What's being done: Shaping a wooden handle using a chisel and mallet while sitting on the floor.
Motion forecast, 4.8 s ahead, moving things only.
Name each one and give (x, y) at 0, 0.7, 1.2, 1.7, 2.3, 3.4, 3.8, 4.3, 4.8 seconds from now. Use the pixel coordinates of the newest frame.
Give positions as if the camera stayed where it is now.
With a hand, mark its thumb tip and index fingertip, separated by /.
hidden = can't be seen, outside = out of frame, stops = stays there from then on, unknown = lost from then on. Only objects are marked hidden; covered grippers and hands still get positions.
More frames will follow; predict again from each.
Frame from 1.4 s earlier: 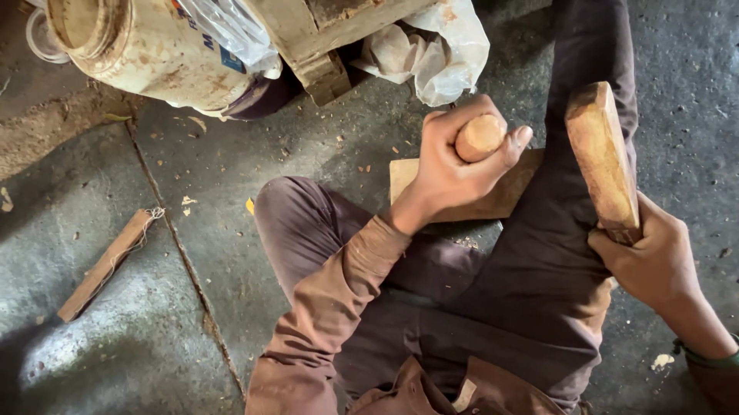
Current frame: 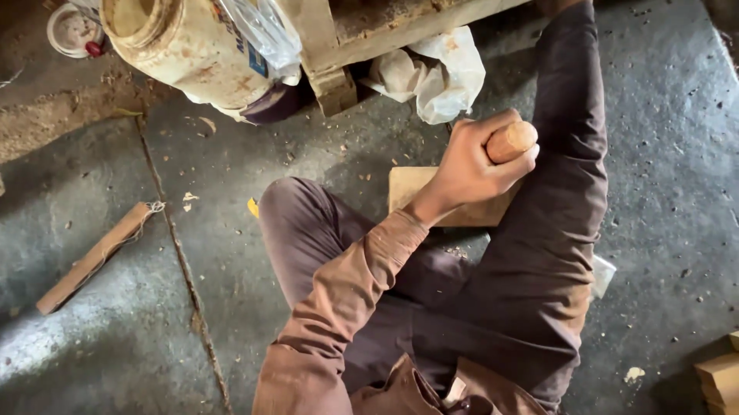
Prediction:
chisel with round wooden handle: (507, 145) (433, 132) (524, 117) (455, 158) (455, 175) (490, 160) (508, 159) (501, 150) (529, 94)
flat wooden mallet: hidden hidden (581, 174) (609, 157) (605, 160) hidden hidden (607, 181) (599, 163)
left hand: (536, 151)/(523, 141) (483, 131)/(469, 142) (530, 142)/(527, 94) (497, 169)/(475, 171) (497, 183)/(473, 185) (521, 169)/(499, 168) (527, 178)/(530, 154) (522, 177)/(525, 140) (558, 127)/(542, 113)

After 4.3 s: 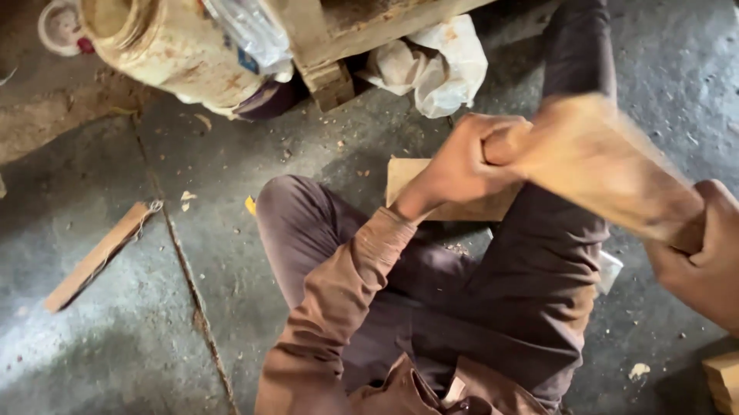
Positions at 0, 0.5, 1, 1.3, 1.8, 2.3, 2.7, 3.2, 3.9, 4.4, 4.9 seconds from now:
chisel with round wooden handle: (499, 146) (523, 89) (497, 107) (519, 103) (485, 129) (492, 129) (508, 127) (544, 117) (528, 108) (463, 98) (468, 122)
flat wooden mallet: (612, 175) (604, 157) (599, 164) (600, 159) (608, 159) (608, 159) (607, 159) (640, 165) (678, 173) (599, 170) (582, 161)
left hand: (520, 173)/(523, 136) (553, 123)/(537, 108) (523, 127)/(513, 97) (537, 135)/(519, 74) (527, 140)/(501, 133) (527, 153)/(506, 141) (537, 152)/(529, 128) (554, 143)/(556, 108) (552, 132)/(553, 104) (509, 108)/(488, 105) (512, 119)/(486, 137)
right hand: (650, 229)/(669, 212) (592, 226)/(604, 213) (583, 227)/(595, 212) (583, 225)/(593, 218) (584, 226)/(594, 222) (584, 228)/(591, 222) (584, 224)/(593, 220) (637, 256)/(626, 254) (642, 262)/(659, 277) (578, 243)/(592, 237) (568, 240)/(581, 233)

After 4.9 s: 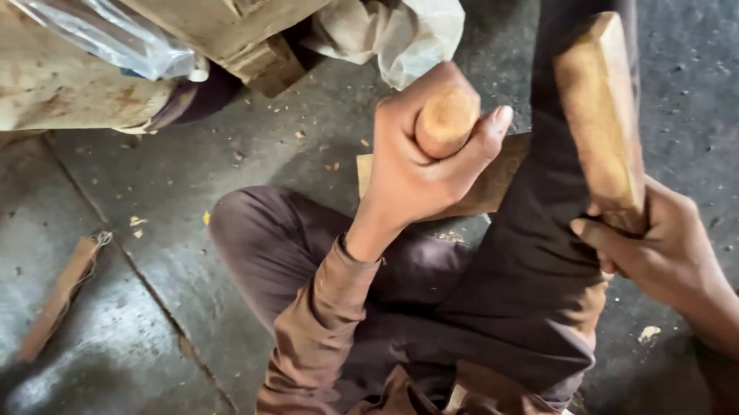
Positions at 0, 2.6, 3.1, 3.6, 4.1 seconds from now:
chisel with round wooden handle: (445, 123) (508, 119) (509, 117) (481, 133) (474, 128)
flat wooden mallet: (603, 124) hidden hidden (607, 100) (595, 115)
left hand: (507, 116)/(471, 142) (534, 136)/(519, 105) (541, 131)/(519, 105) (524, 137)/(521, 97) (520, 129)/(512, 110)

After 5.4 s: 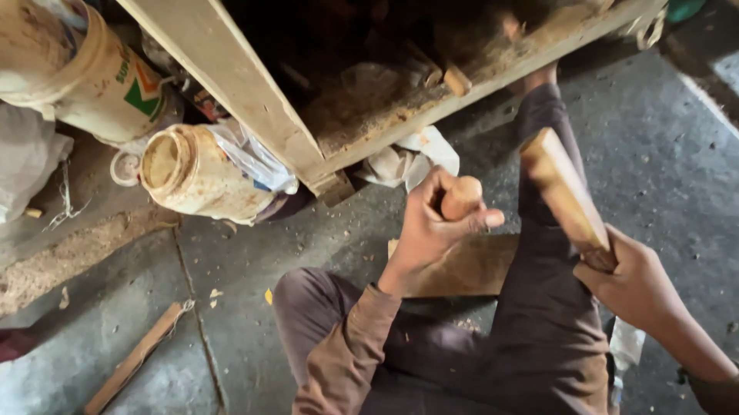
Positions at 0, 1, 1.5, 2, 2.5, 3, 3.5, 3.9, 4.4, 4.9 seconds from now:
chisel with round wooden handle: (458, 202) (498, 242) (510, 251) (513, 257) (513, 256) (509, 255) (484, 252) (486, 250) (492, 229) (483, 232)
flat wooden mallet: (568, 198) (579, 203) (579, 201) (577, 203) (577, 200) (636, 260) (584, 277) (596, 259) (672, 240) (626, 266)
left hand: (496, 212)/(469, 201) (522, 260)/(514, 248) (524, 277)/(519, 259) (524, 281)/(522, 262) (523, 281)/(521, 261) (515, 278)/(525, 257) (502, 281)/(518, 237) (497, 276)/(515, 241) (513, 257)/(508, 234) (507, 252)/(485, 241)
right hand: (583, 271)/(586, 238) (590, 273)/(594, 250) (589, 272)/(592, 249) (588, 270)/(593, 245) (587, 270)/(592, 249) (606, 304)/(624, 295) (638, 335)/(652, 313) (649, 335)/(655, 303) (675, 333)/(688, 330) (634, 338)/(645, 302)

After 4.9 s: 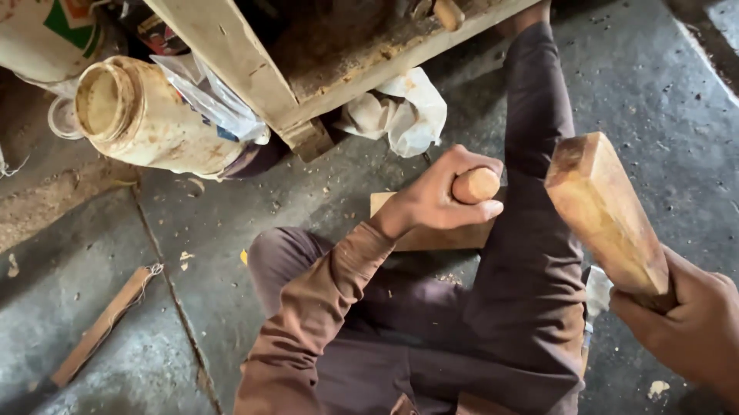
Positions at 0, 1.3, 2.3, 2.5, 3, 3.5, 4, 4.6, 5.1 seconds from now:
chisel with round wooden handle: (473, 187) (487, 203) (491, 182) (493, 186) (492, 185) (493, 182) (510, 192) (481, 200) (492, 199)
flat wooden mallet: (610, 219) (617, 187) (702, 249) (695, 225) (688, 223) (686, 235) (665, 224) (592, 209) (592, 213)
left hand: (499, 208)/(475, 196) (504, 227)/(509, 191) (506, 211)/(512, 164) (506, 216)/(513, 165) (507, 215)/(513, 167) (506, 214)/(513, 171) (514, 221)/(531, 181) (487, 226)/(501, 196) (492, 229)/(505, 197)
right hand: (613, 289)/(625, 255) (615, 266)/(628, 254) (643, 276)/(664, 295) (636, 284)/(654, 301) (635, 285)/(654, 292) (633, 291)/(656, 304) (623, 294)/(643, 310) (604, 275)/(624, 266) (653, 277)/(672, 285)

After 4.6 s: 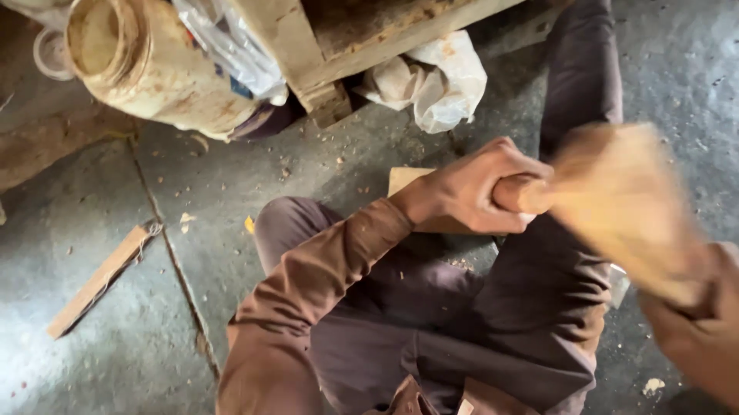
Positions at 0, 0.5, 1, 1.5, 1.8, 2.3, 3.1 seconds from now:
chisel with round wooden handle: (516, 194) (532, 194) (523, 168) (524, 171) (523, 179) (535, 184) (546, 188)
flat wooden mallet: (629, 213) (627, 217) (624, 221) (595, 216) (594, 219) (594, 217) (688, 202)
left hand: (520, 222)/(538, 191) (530, 227)/(546, 193) (550, 190)/(534, 170) (550, 194)/(534, 177) (548, 203)/(528, 186) (550, 209)/(551, 180) (551, 214)/(567, 180)
right hand: (633, 283)/(655, 277) (674, 288)/(692, 298) (617, 286)/(643, 266) (585, 289)/(594, 266) (584, 287)/(593, 260) (585, 286)/(594, 260) (606, 281)/(622, 278)

